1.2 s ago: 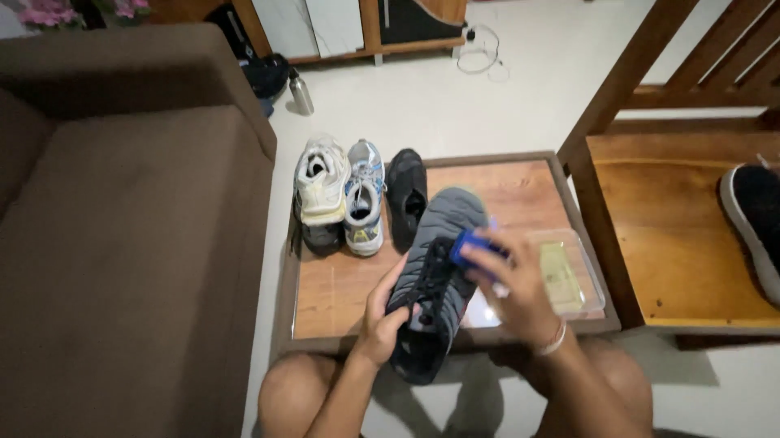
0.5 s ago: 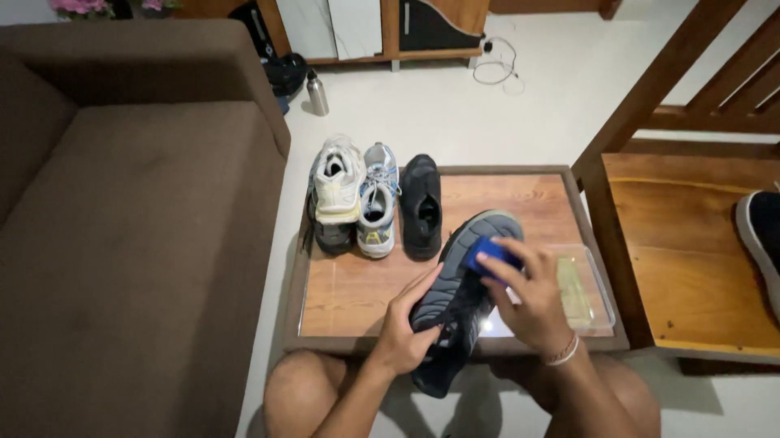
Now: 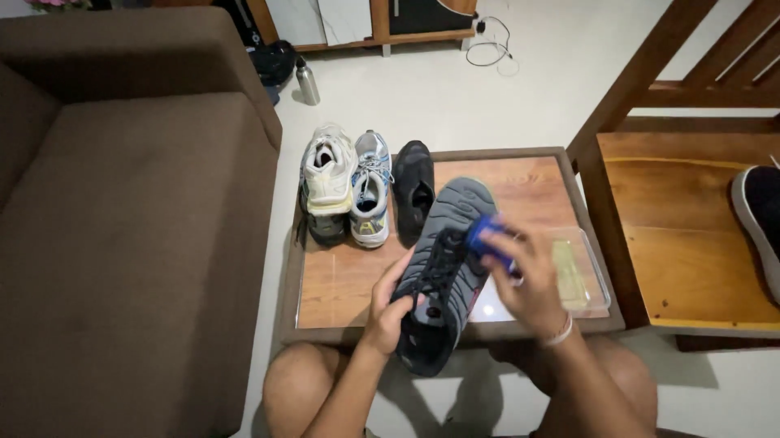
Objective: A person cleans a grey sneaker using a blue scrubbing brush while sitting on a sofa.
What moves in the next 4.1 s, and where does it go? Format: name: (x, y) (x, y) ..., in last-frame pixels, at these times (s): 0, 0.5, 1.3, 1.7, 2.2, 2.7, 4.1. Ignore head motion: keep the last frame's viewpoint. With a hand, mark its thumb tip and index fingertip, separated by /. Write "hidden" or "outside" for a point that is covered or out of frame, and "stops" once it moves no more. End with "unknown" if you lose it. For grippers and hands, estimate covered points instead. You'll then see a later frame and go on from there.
grey sneaker with black laces: (444, 275) (432, 265) (384, 251) (406, 257) (413, 260) (428, 260) (437, 273)
blue scrubbing brush: (490, 241) (490, 238) (459, 292) (565, 263) (515, 259) (458, 262) (489, 228)
left hand: (420, 297)/(416, 246) (404, 282)/(407, 246) (355, 274)/(372, 256) (374, 277)/(394, 260) (385, 280)/(401, 261) (404, 276)/(405, 245) (414, 293)/(413, 247)
right hand: (486, 256)/(485, 234) (481, 252)/(485, 228) (461, 314)/(457, 284) (558, 271)/(568, 247) (514, 279)/(519, 252) (454, 280)/(454, 255) (482, 242)/(486, 216)

